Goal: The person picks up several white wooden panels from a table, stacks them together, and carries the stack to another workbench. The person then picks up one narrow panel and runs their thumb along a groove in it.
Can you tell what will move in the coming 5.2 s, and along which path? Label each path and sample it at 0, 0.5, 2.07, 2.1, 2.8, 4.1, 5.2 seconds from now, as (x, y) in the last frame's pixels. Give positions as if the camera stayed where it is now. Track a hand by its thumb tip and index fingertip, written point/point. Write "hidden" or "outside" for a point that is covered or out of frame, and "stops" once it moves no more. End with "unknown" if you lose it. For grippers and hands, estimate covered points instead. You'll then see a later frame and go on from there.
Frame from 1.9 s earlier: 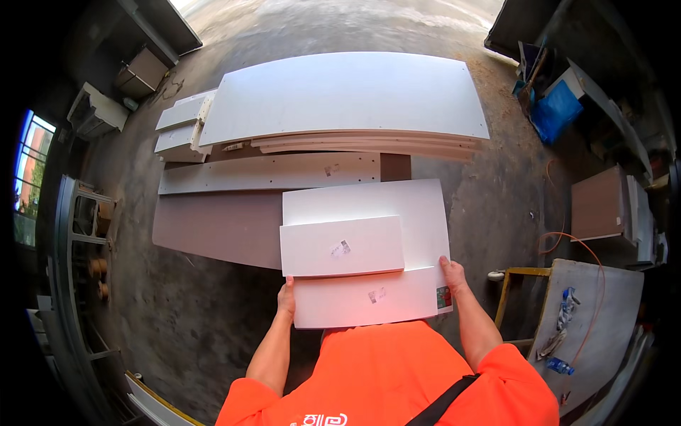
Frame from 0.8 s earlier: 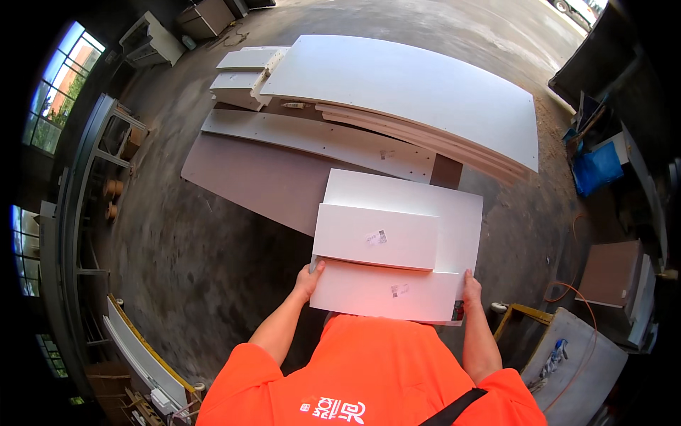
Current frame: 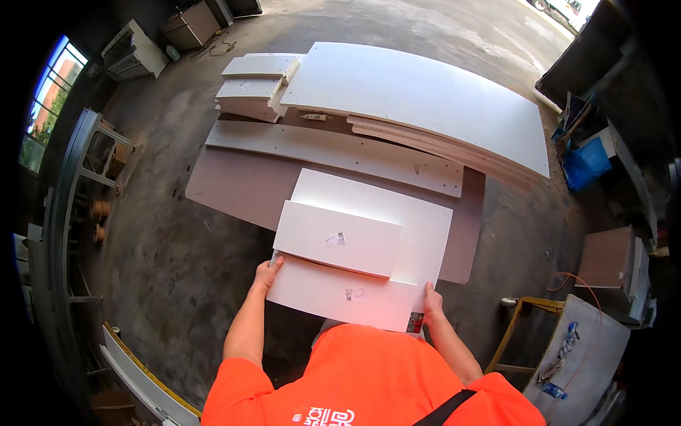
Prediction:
wide white panel with green sticker: (410, 222) (386, 207) (385, 213) (388, 209) (385, 211) (409, 164) (409, 164)
short white panel with label: (337, 239) (314, 223) (320, 233) (322, 229) (320, 195) (353, 171) (353, 171)
longer white panel with label: (343, 295) (317, 277) (328, 287) (328, 284) (337, 235) (350, 232) (350, 232)
long narrow white drilled panels: (335, 150) (335, 150) (351, 155) (354, 155) (396, 189) (419, 139) (450, 159)
large long white panel: (420, 96) (420, 96) (420, 96) (420, 96) (420, 96) (419, 106) (455, 119)
left hand: (282, 257)/(282, 266) (251, 264)/(267, 265) (301, 289)/(311, 284) (303, 286)/(312, 281) (306, 236)/(313, 235) (453, 153)/(436, 155) (466, 148)/(455, 165)
right hand: (428, 281)/(419, 289) (406, 268)/(398, 277) (424, 186)/(417, 163) (429, 186)/(422, 165) (502, 232)/(486, 203) (522, 136)/(522, 143) (568, 185)/(561, 190)

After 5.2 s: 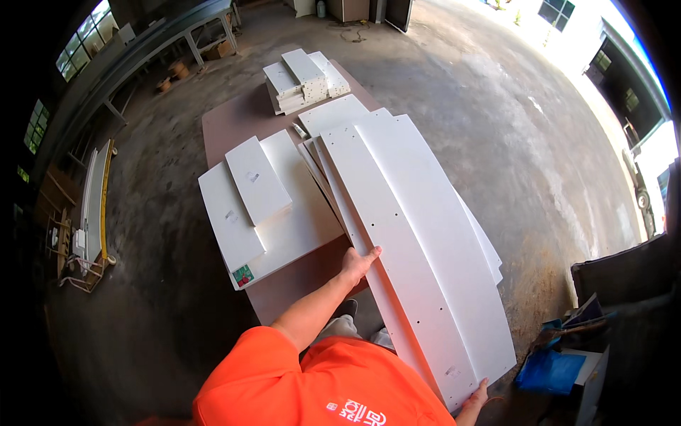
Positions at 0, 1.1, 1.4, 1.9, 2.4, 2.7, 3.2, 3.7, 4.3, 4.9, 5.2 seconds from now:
long narrow white drilled panels: (392, 256) (384, 262) (387, 243) (386, 245) (380, 242) (345, 277) (276, 310) (250, 267) (241, 251) (230, 248) (233, 249)
large long white panel: (436, 229) (425, 229) (428, 209) (430, 213) (427, 216) (393, 226) (325, 258) (306, 232) (296, 221) (274, 219) (281, 216)
wide white panel with groove: (479, 240) (479, 240) (479, 240) (479, 240) (479, 240) (479, 240) (479, 240) (479, 240) (479, 240) (432, 272) (418, 249)
left hand: (382, 249)/(367, 257) (361, 236)/(361, 245) (365, 260)/(360, 272) (365, 227)/(352, 232) (354, 217)/(347, 229) (313, 253)/(317, 256) (231, 269)/(239, 276) (240, 270)/(248, 274) (243, 286)/(250, 289) (232, 280)/(241, 283) (239, 279)/(246, 283)
right hand: (488, 378)/(479, 376) (487, 373)/(493, 364) (484, 355)/(487, 349) (491, 350)/(480, 350) (483, 365)/(472, 365) (483, 379)/(471, 378) (424, 376)/(416, 385) (346, 353)/(341, 360) (393, 324)/(425, 316) (421, 323)/(448, 326) (438, 308)/(437, 308)

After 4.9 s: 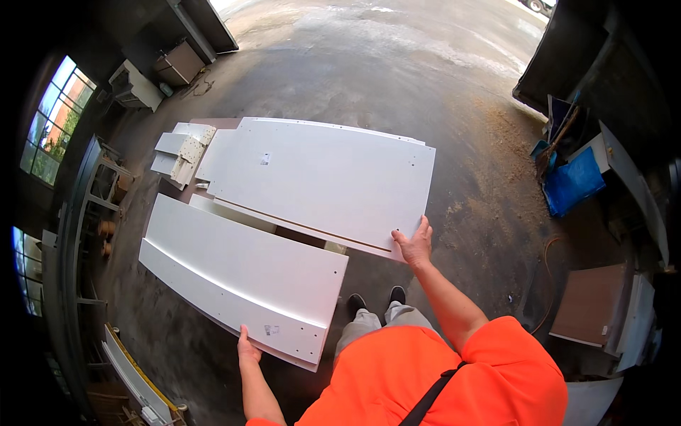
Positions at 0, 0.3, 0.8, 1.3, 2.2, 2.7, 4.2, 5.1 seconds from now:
long narrow white drilled panels: (223, 301) (228, 301) (231, 295) (237, 298) (235, 298) (234, 297) (242, 280) (313, 220)
large long white panel: (247, 259) (248, 254) (251, 251) (258, 252) (252, 248) (248, 249) (252, 243) (335, 169)
wide white panel with groove: (325, 181) (328, 178) (365, 181) (360, 176) (334, 160) (322, 160) (307, 170) (307, 170)
left hand: (242, 323)/(254, 322) (247, 319)/(257, 319) (253, 321)/(260, 322) (252, 318)/(260, 320) (255, 318)/(262, 319) (258, 322)/(266, 324) (239, 303)/(248, 302) (295, 227)/(306, 239)
right hand: (396, 233)/(424, 218) (404, 212)/(408, 213) (471, 213)/(470, 216) (453, 208)/(453, 214) (410, 202)/(413, 205) (395, 241)/(414, 243) (354, 297)/(361, 304) (468, 274)/(461, 279)

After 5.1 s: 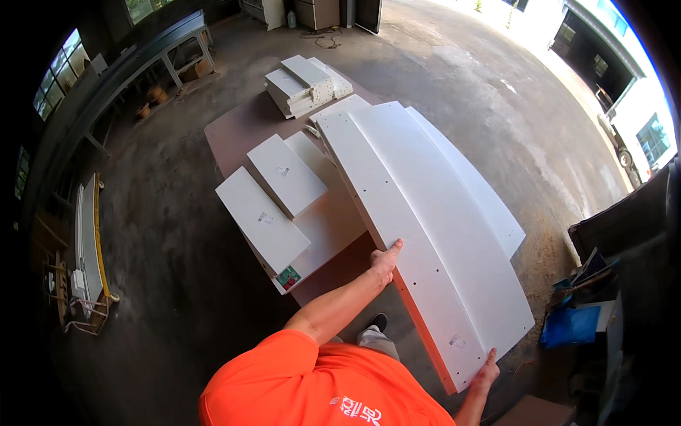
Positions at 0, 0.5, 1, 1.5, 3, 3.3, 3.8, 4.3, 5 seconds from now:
wide white panel with green sticker: (325, 224) (325, 224) (325, 224) (330, 208) (219, 91) stops
short white panel with label: (286, 174) (286, 174) (286, 174) (285, 173) (234, 109) (228, 111) (235, 141) (238, 151) (231, 128)
longer white panel with label: (261, 219) (261, 219) (261, 219) (262, 218) (213, 143) (209, 145) (224, 141) (229, 145) (237, 121)
long narrow white drilled panels: (399, 234) (420, 212) (427, 192) stops
large long white panel: (447, 208) (454, 186) (452, 172) stops
left hand: (403, 236)/(396, 249) (310, 273)/(312, 279) (233, 246)/(239, 252) (253, 218)/(259, 224) (208, 133)/(207, 135) (209, 134)/(209, 134) (240, 139)/(243, 132) (209, 151)/(206, 143) (209, 122)/(209, 123)
right hand: (495, 346)/(484, 348) (515, 299)/(527, 309) (350, 251)/(354, 261) (350, 250)/(358, 260) (242, 133)/(262, 123) (234, 136)/(253, 131) (236, 172)/(247, 179) (245, 174)/(252, 189) (233, 142)/(229, 154)

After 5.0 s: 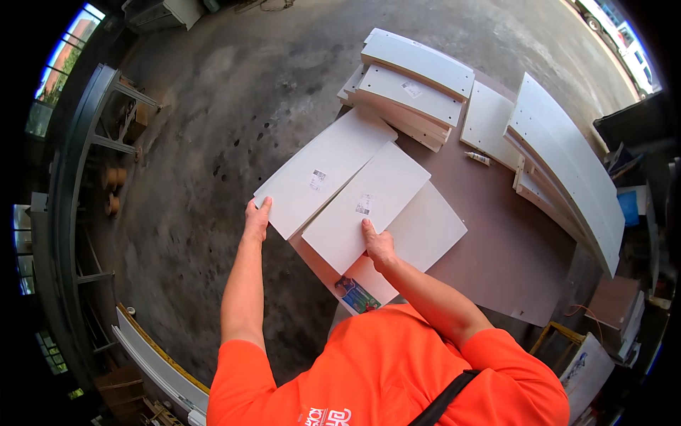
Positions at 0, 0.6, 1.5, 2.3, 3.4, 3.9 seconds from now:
short white panel with label: (365, 207) (362, 198) (347, 186) stops
longer white panel with label: (325, 173) (321, 170) (318, 235) (317, 247) (316, 244) (315, 239)
small narrow white drilled panels: (411, 94) (411, 94) (411, 94) (418, 96) (453, 157) (510, 224)
left hand: (269, 197)/(265, 195) (267, 198)/(261, 196) (315, 262)/(290, 260) (309, 257)/(321, 256) (305, 245)/(305, 243) (300, 237)/(294, 234)
right hand: (366, 219)/(363, 235) (362, 212)/(364, 234) (371, 178)/(384, 174) (453, 120)/(452, 129) (486, 193)/(479, 189) (513, 255)/(519, 256)

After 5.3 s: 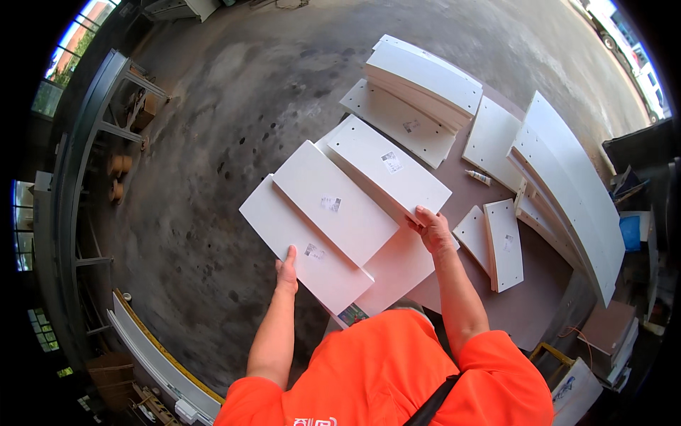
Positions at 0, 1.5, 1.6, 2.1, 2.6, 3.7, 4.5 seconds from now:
medium white drilled panels: (389, 166) (375, 168) (375, 168) (377, 168) (379, 170) (511, 246) (511, 238)
right hand: (421, 203)/(421, 205) (389, 211)/(419, 184) (391, 213)/(421, 186) (390, 206)/(419, 178) (394, 202)/(417, 195) (516, 259)/(517, 263) (412, 169)/(437, 143)

